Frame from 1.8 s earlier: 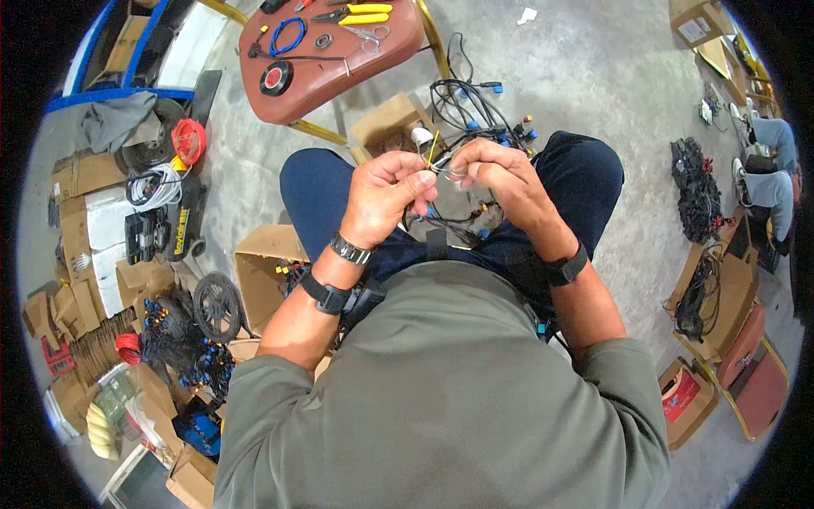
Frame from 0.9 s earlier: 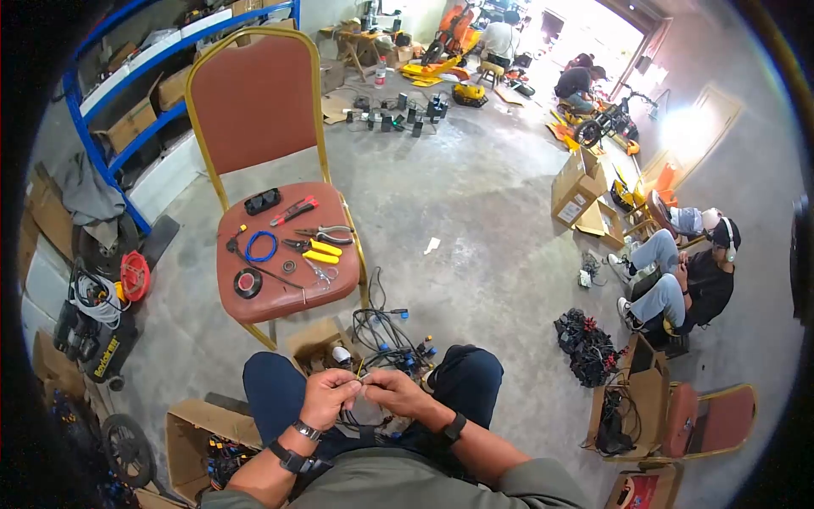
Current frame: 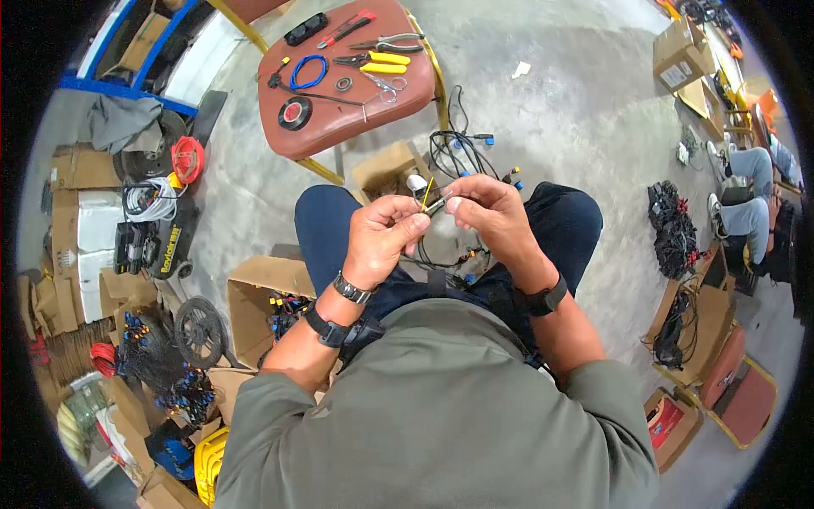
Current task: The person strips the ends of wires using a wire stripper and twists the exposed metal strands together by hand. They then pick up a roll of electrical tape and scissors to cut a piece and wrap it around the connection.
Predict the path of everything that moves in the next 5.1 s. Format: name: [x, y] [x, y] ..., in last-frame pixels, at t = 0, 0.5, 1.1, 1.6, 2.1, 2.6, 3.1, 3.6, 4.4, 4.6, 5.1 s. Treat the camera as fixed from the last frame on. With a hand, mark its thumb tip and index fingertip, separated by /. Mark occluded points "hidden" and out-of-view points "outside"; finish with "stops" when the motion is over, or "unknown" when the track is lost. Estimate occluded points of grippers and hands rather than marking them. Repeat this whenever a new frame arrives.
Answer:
black wiring harness with yellow and white wire ends: [426, 213] [432, 214] [433, 212] [434, 221] [442, 246] [439, 229] stops
left hand: [423, 217]/[423, 216] [430, 220]/[431, 220] [430, 217]/[433, 218] [425, 222]/[433, 229] [436, 246]/[438, 250] [438, 236]/[437, 236] stops
right hand: [451, 203]/[447, 194] [458, 206]/[454, 204] [459, 208]/[455, 206] [460, 221]/[458, 216] [468, 239]/[462, 235] [474, 227]/[470, 224] [470, 231]/[466, 229] [469, 234]/[467, 235] [475, 221]/[473, 215] [475, 225]/[472, 213] [460, 227]/[449, 232]

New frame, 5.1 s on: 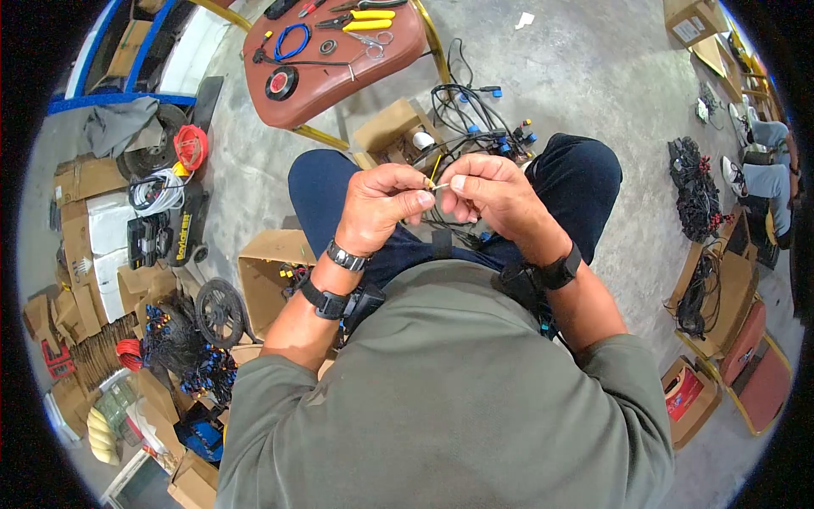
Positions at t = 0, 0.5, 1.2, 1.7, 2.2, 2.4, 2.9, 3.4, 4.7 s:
black wiring harness with yellow and white wire ends: [431, 188] [419, 176] [431, 175] [432, 178] [432, 178] [433, 181] [438, 179] [442, 183] [445, 191]
left hand: [429, 197]/[427, 190] [414, 181]/[412, 187] [427, 181]/[429, 172] [432, 188]/[430, 177] [430, 186]/[428, 175] [432, 187]/[432, 182] [432, 182]/[437, 184] [436, 185]/[441, 188] [444, 205]/[438, 194]
right hand: [454, 180]/[443, 186] [482, 163]/[473, 162] [450, 175]/[444, 168] [450, 175]/[445, 170] [449, 177]/[444, 174] [452, 177]/[448, 173] [464, 186]/[457, 178] [472, 188]/[465, 181] [459, 186]/[457, 185]

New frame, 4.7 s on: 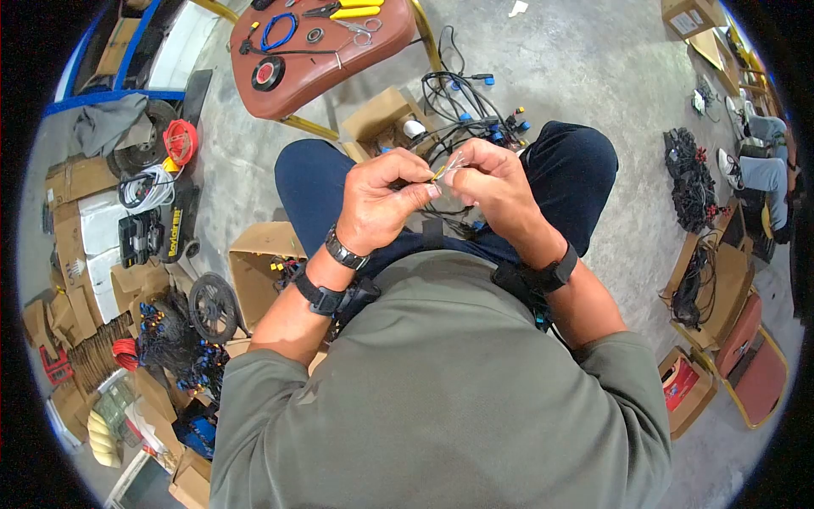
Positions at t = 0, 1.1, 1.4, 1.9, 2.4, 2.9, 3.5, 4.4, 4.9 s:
black wiring harness with yellow and white wire ends: [435, 179] [424, 172] [420, 167] [419, 167] [422, 172] [427, 186] [423, 178] [425, 174] [424, 167]
left hand: [433, 194]/[428, 183] [424, 179]/[419, 176] [420, 175]/[414, 172] [419, 175]/[411, 173] [426, 182]/[417, 174] [428, 197]/[423, 190] [420, 184]/[415, 187] [420, 181]/[421, 180] [422, 175]/[422, 173]

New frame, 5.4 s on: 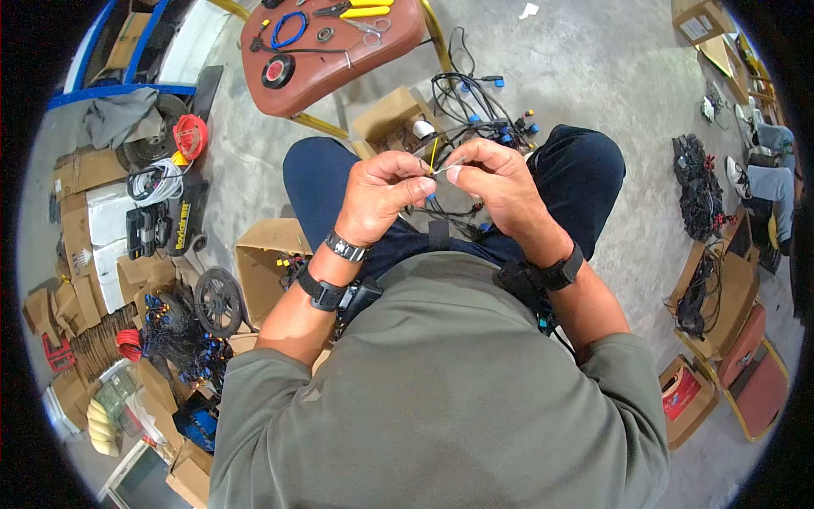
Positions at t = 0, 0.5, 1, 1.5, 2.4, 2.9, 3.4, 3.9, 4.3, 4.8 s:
left hand: [430, 185]/[427, 174] [436, 192]/[429, 183] [434, 196]/[429, 186] [437, 198]/[433, 188] [434, 191]/[432, 186] [433, 179]/[435, 170] [432, 179]/[434, 174] [438, 181]/[441, 177] [444, 184]/[448, 180] [442, 179]/[441, 179]
right hand: [451, 174]/[447, 169] [453, 177]/[450, 175] [452, 175]/[449, 173] [457, 176]/[453, 174] [462, 167]/[460, 167] [460, 163]/[458, 160] [461, 165]/[461, 159] [459, 173]/[455, 166] [454, 167]/[449, 154] [452, 145]/[451, 148]

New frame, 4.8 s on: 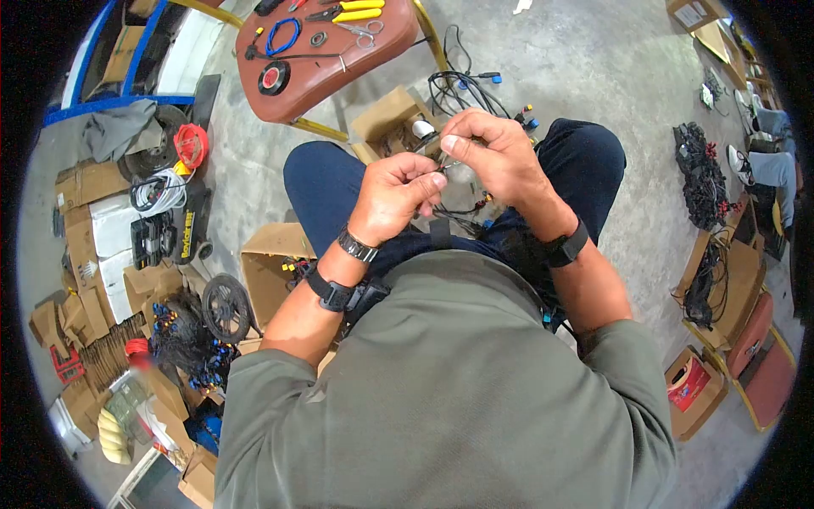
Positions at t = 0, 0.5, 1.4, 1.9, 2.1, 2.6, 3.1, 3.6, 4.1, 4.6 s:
black wiring harness with yellow and white wire ends: [440, 169] [433, 165] [421, 157] [416, 154] [411, 155] [417, 163] [407, 158] [404, 154] stops
left hand: [440, 178]/[439, 178] [432, 171]/[432, 168] [417, 162]/[424, 165] [419, 160]/[418, 161] [413, 161]/[413, 154] [407, 171]/[415, 167] [408, 161]/[409, 153] [398, 159]/[402, 153] stops
right hand: [447, 143]/[448, 147] [451, 169]/[443, 159] [450, 158]/[441, 151] [437, 166]/[447, 160] [427, 168]/[439, 162] [439, 153]/[438, 150] [420, 173]/[422, 167] [433, 155]/[434, 153] [433, 146]/[437, 146] [425, 163]/[427, 159]

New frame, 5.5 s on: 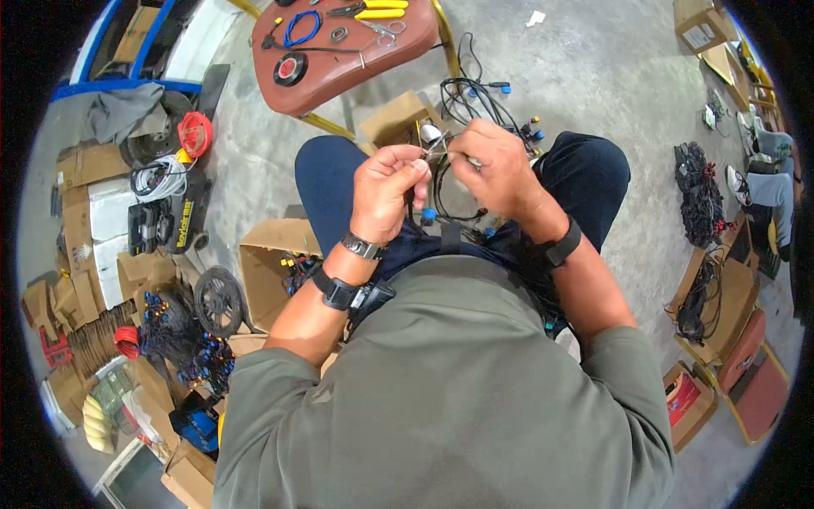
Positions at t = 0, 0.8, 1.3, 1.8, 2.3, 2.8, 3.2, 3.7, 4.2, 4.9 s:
black wiring harness with yellow and white wire ends: [425, 157] [426, 158] [422, 155] [373, 150] [350, 148] [399, 151] [428, 168] [432, 175] [459, 202] [475, 157]
left hand: [418, 159]/[420, 151] [420, 164]/[421, 154] [418, 159]/[420, 150] [369, 157]/[369, 149] [346, 157]/[353, 146] [394, 159]/[400, 149] [422, 174]/[431, 171] [424, 181]/[431, 176] [454, 212]/[455, 206] [474, 166]/[476, 154]
right hand: [456, 162]/[460, 158] [450, 174]/[449, 172] [452, 162]/[450, 162] [438, 131]/[441, 130] [403, 122]/[408, 121] [416, 145]/[407, 141] [454, 154]/[447, 154] [459, 174]/[451, 162] [479, 197]/[483, 194] [499, 163]/[507, 164]

